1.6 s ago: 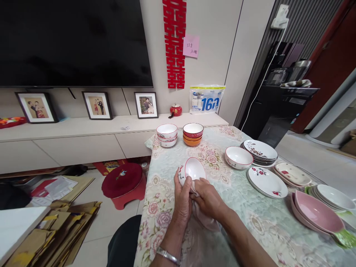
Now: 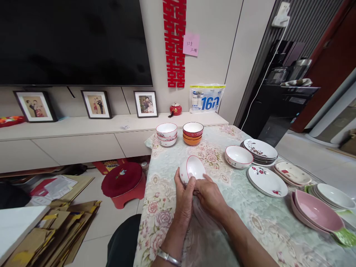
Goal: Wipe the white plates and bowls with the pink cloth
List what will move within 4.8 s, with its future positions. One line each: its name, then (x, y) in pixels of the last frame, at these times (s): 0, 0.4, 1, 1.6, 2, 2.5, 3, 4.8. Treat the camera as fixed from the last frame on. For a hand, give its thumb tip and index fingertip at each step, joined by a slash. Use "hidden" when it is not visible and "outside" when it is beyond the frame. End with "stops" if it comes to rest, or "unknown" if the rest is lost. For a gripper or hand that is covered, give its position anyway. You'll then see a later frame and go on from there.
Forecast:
white floral bowl with red rim: (192, 171) (189, 172) (190, 175) (204, 187) (202, 191) (203, 184) (202, 186) (197, 185)
pink cloth: (202, 212) (202, 214) (216, 188) (213, 165) (195, 179) (215, 195) (203, 174) hidden
left hand: (191, 177)/(180, 168) (185, 177)/(178, 169) (185, 182)/(178, 169) (196, 193)/(196, 171) (203, 188)/(197, 170) (195, 192)/(187, 168) (205, 191)/(194, 166) (190, 180)/(179, 170)
right hand: (197, 189)/(193, 192) (198, 192)/(189, 193) (219, 169)/(217, 169) (214, 175)/(210, 167) (207, 181)/(197, 175) (205, 178)/(204, 173) (211, 179)/(205, 170) unknown

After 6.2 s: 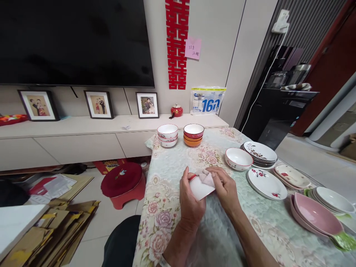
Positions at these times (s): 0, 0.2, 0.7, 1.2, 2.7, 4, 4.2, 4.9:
white floral bowl with red rim: (201, 187) (195, 191) (204, 187) (199, 188) (207, 190) (199, 187) stops
pink cloth: (207, 179) (194, 182) (217, 193) (210, 169) (224, 203) (215, 191) (215, 197) (202, 181)
left hand: (204, 190)/(188, 168) (203, 186)/(186, 168) (204, 194)/(187, 168) (190, 180)/(183, 173) (203, 196)/(192, 169) (193, 186)/(185, 171) (188, 183)/(181, 172) (200, 187)/(191, 169)
right hand: (211, 175)/(206, 172) (200, 186)/(194, 180) (211, 170)/(205, 171) (208, 175)/(203, 169) (213, 170)/(209, 178) (213, 171)/(208, 175) (212, 172)/(209, 176) (214, 184)/(202, 176)

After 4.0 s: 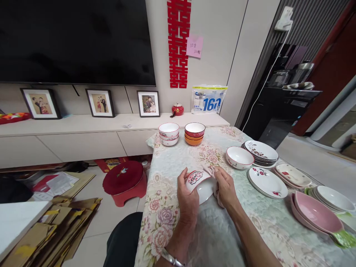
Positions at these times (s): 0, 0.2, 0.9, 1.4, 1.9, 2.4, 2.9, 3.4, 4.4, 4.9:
white floral bowl with red rim: (200, 185) (198, 185) (200, 187) (201, 189) (210, 187) (209, 191) (205, 188) (203, 187) (200, 188) (207, 186)
pink cloth: (216, 189) (216, 194) (204, 179) (203, 180) (227, 201) (211, 182) (224, 200) (222, 202) (202, 179) (225, 200)
left hand: (195, 184)/(187, 169) (189, 181)/(183, 170) (201, 184)/(193, 167) (205, 186)/(191, 167) (203, 194)/(194, 166) (210, 189)/(200, 166) (198, 189)/(187, 167) (192, 183)/(186, 171) (203, 183)/(190, 166) (202, 188)/(191, 166)
right hand: (214, 170)/(210, 173) (213, 170)/(210, 174) (216, 182)/(204, 173) (209, 176)/(201, 174) (214, 174)/(212, 175) (210, 182)/(204, 181) (213, 170)/(207, 172) (208, 177)/(207, 169) (206, 178)/(200, 169) (212, 176)/(210, 174)

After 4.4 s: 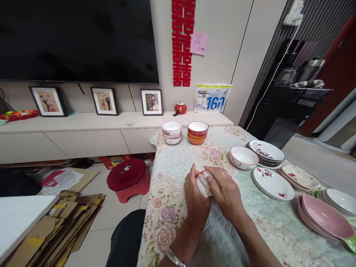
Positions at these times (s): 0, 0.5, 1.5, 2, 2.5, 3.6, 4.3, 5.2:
white floral bowl with red rim: (204, 188) (211, 185) (217, 191) (204, 186) (207, 185) (206, 186) (207, 189) (205, 185)
pink cloth: (206, 179) (228, 200) (221, 179) (222, 196) (218, 177) (225, 199) (211, 183) (223, 201)
left hand: (206, 182)/(193, 165) (205, 187)/(194, 165) (211, 190)/(203, 167) (195, 183)/(186, 169) (207, 184)/(198, 165) (199, 186)/(190, 166) (207, 186)/(196, 166) (195, 182)/(187, 169)
right hand: (210, 177)/(204, 168) (215, 175)/(213, 173) (219, 170)/(212, 170) (217, 170)/(210, 165) (222, 183)/(212, 169) (216, 172)/(213, 177) (210, 182)/(203, 183) (212, 176)/(210, 168)

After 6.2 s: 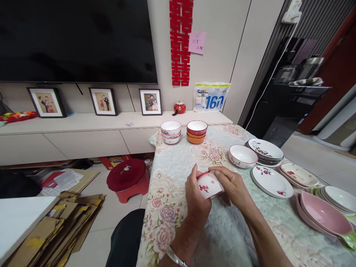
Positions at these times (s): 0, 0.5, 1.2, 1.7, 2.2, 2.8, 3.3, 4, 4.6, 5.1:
white floral bowl with red rim: (210, 185) (212, 185) (215, 189) (207, 185) (202, 184) (208, 184) (204, 187) (213, 188) (215, 190) (204, 187)
pink cloth: (225, 197) (230, 201) (231, 200) (224, 198) (217, 183) (222, 198) (210, 176) (228, 201) (230, 202) (222, 200)
left hand: (208, 189)/(195, 165) (206, 191)/(195, 165) (208, 190)/(200, 166) (198, 189)/(189, 165) (197, 186)/(188, 166) (203, 185)/(194, 165) (200, 183)/(192, 165) (206, 193)/(198, 164) (208, 193)/(197, 164) (192, 181)/(185, 169)
right hand: (214, 171)/(207, 170) (216, 172)/(215, 173) (219, 172)/(210, 173) (215, 169)/(209, 170) (207, 185)/(203, 169) (218, 176)/(213, 166) (213, 181)/(204, 170) (218, 171)/(210, 171) (217, 172)/(208, 172) (210, 176)/(207, 167)

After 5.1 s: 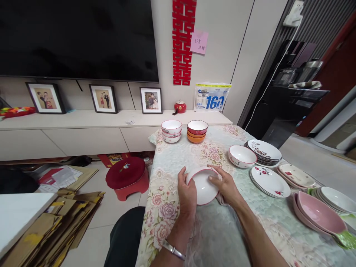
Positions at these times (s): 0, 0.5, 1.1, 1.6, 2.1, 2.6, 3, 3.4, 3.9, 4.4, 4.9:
white floral bowl with red rim: (204, 185) (204, 185) (205, 185) (204, 180) (205, 178) (208, 178) (200, 172) stops
pink cloth: (221, 198) (212, 174) (223, 195) (230, 178) (203, 183) (210, 188) (215, 178) (215, 178) (216, 179) (216, 179) hidden
left hand: (192, 180)/(185, 168) (203, 181)/(194, 164) (198, 178)/(190, 167) (196, 173)/(193, 169) (197, 172)/(199, 172) (202, 175)/(196, 168) (189, 170)/(189, 167) (200, 173)/(192, 166) (192, 171)/(191, 169) (195, 172)/(192, 168) (202, 174)/(191, 165)
right hand: (210, 175)/(207, 166) (215, 179)/(206, 167) (219, 166)/(206, 165) (236, 164)/(231, 158) (205, 182)/(199, 178) (202, 188)/(199, 181) (204, 193)/(190, 188) (199, 184)/(196, 185) (202, 190)/(194, 190) (202, 191)/(190, 184) (201, 184)/(198, 185)

